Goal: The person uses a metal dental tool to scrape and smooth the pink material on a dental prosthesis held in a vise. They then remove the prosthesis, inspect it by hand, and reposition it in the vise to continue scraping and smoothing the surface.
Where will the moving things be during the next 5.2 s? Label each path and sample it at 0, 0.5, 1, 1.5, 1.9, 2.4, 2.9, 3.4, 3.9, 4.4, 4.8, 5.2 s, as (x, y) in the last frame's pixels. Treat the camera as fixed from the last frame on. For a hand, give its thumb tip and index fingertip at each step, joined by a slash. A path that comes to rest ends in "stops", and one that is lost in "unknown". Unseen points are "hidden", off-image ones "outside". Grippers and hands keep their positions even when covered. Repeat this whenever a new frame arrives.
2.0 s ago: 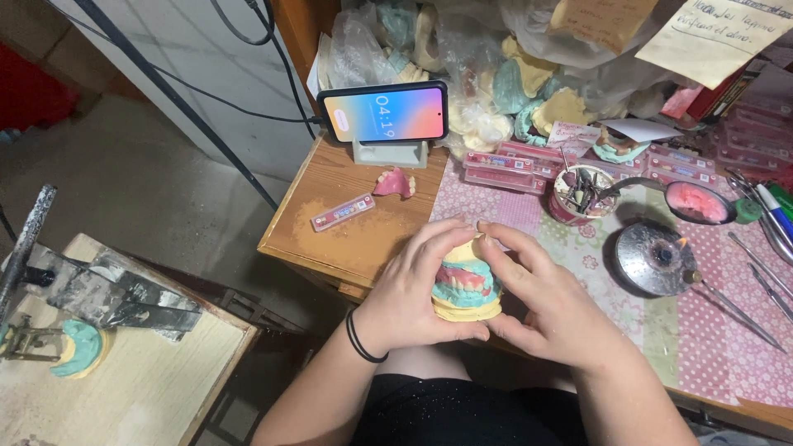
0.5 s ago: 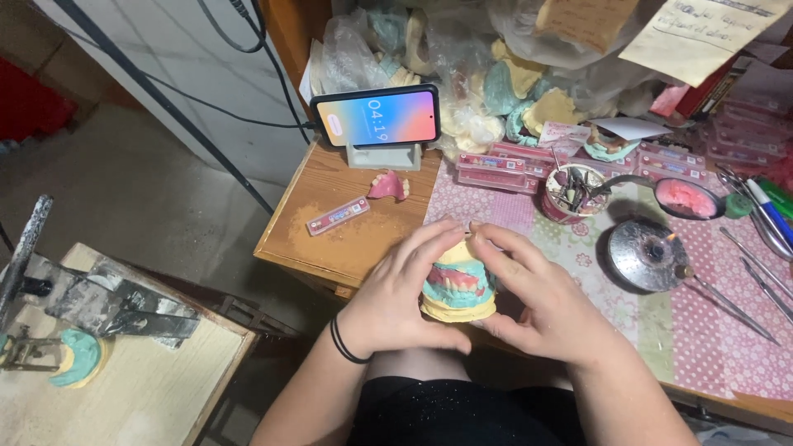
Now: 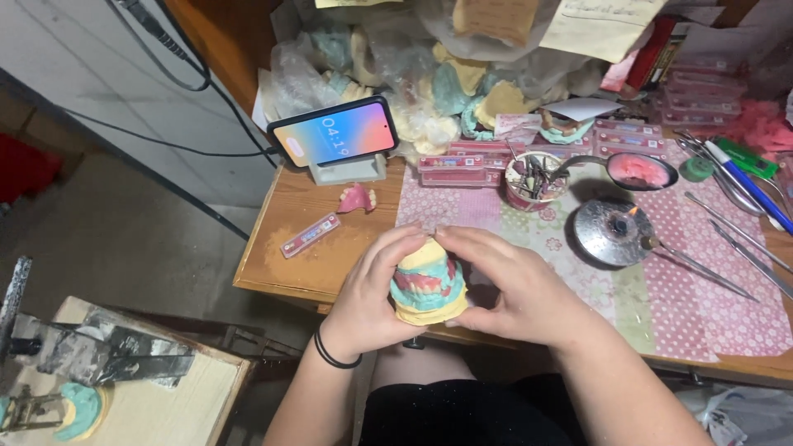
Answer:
yellow and teal dental cast with pink denture: (428, 284) (427, 297) (430, 311) (428, 313) (431, 322) (432, 330) (432, 328) (447, 294) (452, 294) (475, 295) (507, 272) (522, 247)
left hand: (446, 316)/(424, 241) (438, 358)/(407, 243) (425, 389)/(405, 256) (432, 382)/(404, 259) (425, 393)/(405, 261) (427, 391)/(410, 276) (449, 377)/(412, 280) (468, 331)/(444, 245) (473, 333)/(446, 241) (444, 333)/(482, 251) (467, 314)/(496, 235) (530, 290)/(463, 236)
right hand: (446, 319)/(439, 237) (431, 360)/(472, 226) (426, 399)/(465, 278) (434, 397)/(462, 285) (447, 398)/(510, 288) (446, 396)/(526, 270) (445, 363)/(525, 258) (469, 324)/(512, 207) (472, 325)/(518, 208) (469, 335)/(497, 229) (485, 326)/(532, 225) (496, 308)/(568, 217)

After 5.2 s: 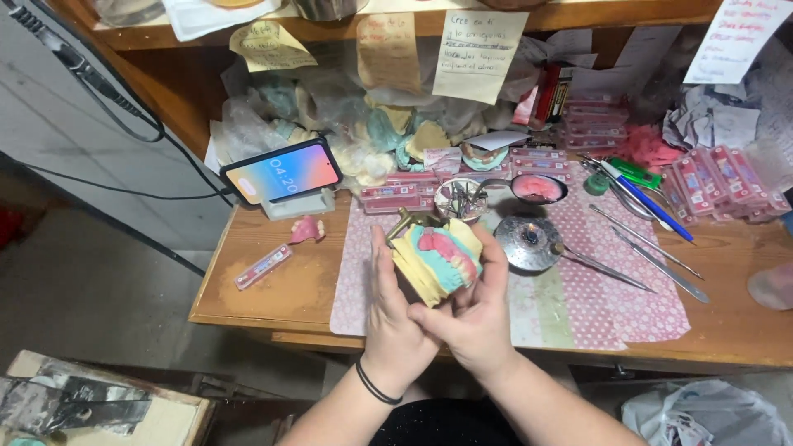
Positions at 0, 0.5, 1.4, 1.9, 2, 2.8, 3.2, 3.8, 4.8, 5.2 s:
yellow and teal dental cast with pink denture: (436, 259) (443, 262) (445, 265) (462, 268) (469, 271) (474, 287) (490, 285) (479, 270) stops
metal dental wax spatula: (602, 269) (602, 269) (602, 269) (602, 269) (602, 269) (602, 269) (602, 269) hidden (607, 233) (598, 231)
left hand: (450, 297)/(383, 252) (481, 302)/(390, 228) (477, 306)/(403, 240) (480, 315)/(418, 256) (472, 332)/(435, 267) (465, 335)/(496, 218) (478, 316)/(513, 248) (463, 306)/(499, 235) stops
right hand: (416, 313)/(473, 231) (457, 361)/(487, 247) (496, 357)/(493, 262) (456, 352)/(497, 237) (458, 335)/(502, 239) (463, 332)/(500, 248) (526, 329)/(553, 260) (595, 282)/(603, 248) (596, 223)/(578, 217) (605, 222)/(580, 216)

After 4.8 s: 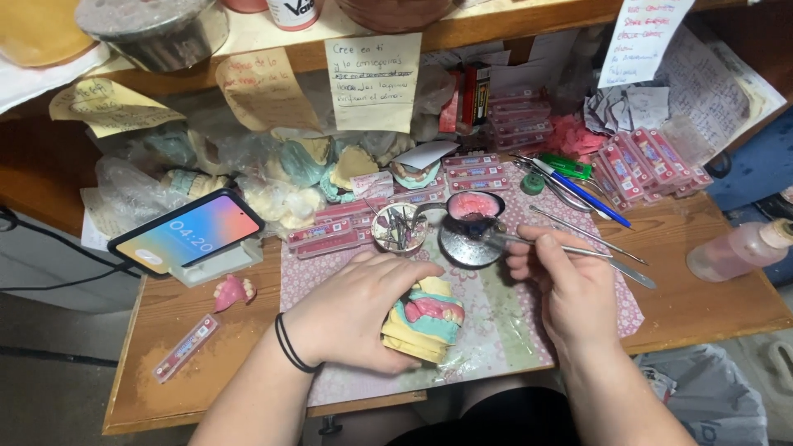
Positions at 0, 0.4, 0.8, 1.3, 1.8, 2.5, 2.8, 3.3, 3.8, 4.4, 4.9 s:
yellow and teal dental cast with pink denture: (424, 318) (425, 319) (424, 314) (423, 301) (421, 300) (428, 323) (429, 327) (428, 328) (426, 329) stops
left hand: (419, 365)/(440, 278) (416, 365)/(441, 276) (420, 361)/(440, 269) (421, 339)/(431, 250) (421, 336)/(427, 250) (421, 370)/(445, 273) (422, 376)/(450, 278) (413, 371)/(451, 281) (414, 373)/(448, 282) stops

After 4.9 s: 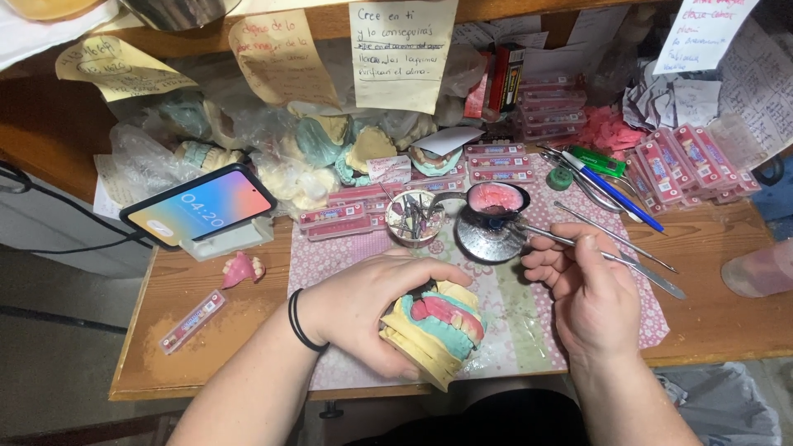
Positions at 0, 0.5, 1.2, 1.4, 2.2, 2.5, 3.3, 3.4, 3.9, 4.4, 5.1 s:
metal dental wax spatula: (574, 244) (573, 294) (567, 307) (569, 310) (550, 297) (542, 297) (542, 305) (542, 306) (545, 294) (588, 222) (587, 232)
right hand: (586, 235)/(557, 232) (602, 284)/(574, 286) (582, 299)/(563, 301) (584, 302)/(565, 303) (577, 277)/(551, 289) (566, 277)/(540, 288) (564, 285)/(538, 299) (565, 289)/(542, 299) (571, 274)/(547, 286) (614, 210)/(574, 210) (600, 222)/(571, 220)

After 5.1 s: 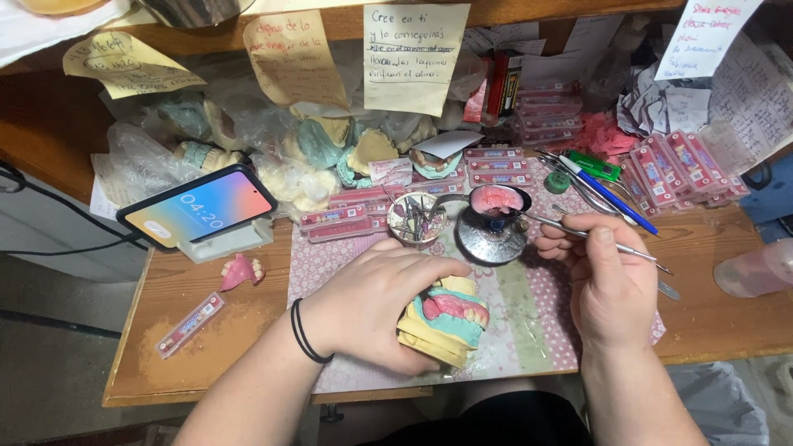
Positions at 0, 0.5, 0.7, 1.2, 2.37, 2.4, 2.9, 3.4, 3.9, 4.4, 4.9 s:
metal dental wax spatula: (585, 234) (572, 231) (583, 231) (585, 235) (560, 304) (560, 304) (562, 306) (589, 230) (579, 231) (556, 300) (556, 302)
right hand: (598, 225)/(569, 223) (583, 227)/(557, 217) (592, 230)/(570, 216) (606, 228)/(573, 223) (592, 301)/(564, 299) (591, 303)/(564, 301) (588, 303)/(564, 301) (610, 220)/(580, 222) (590, 221)/(570, 222) (590, 299)/(561, 294) (583, 304)/(560, 299)

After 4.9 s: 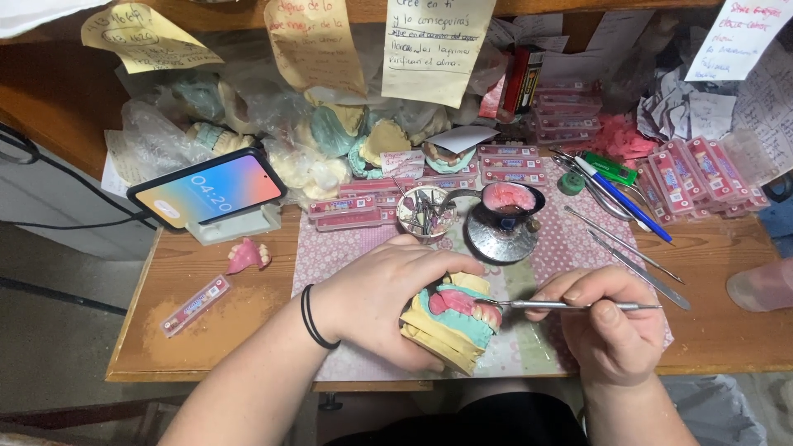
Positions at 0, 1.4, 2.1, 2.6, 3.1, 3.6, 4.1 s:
metal dental wax spatula: (569, 305) (610, 266) (562, 306) (580, 310) (579, 313) (563, 317) (570, 311)
right hand: (597, 308)/(573, 302) (628, 260)/(599, 256) (594, 312)/(561, 304) (619, 314)/(580, 304) (614, 319)/(573, 308) (597, 324)/(563, 315) (603, 318)/(569, 308)

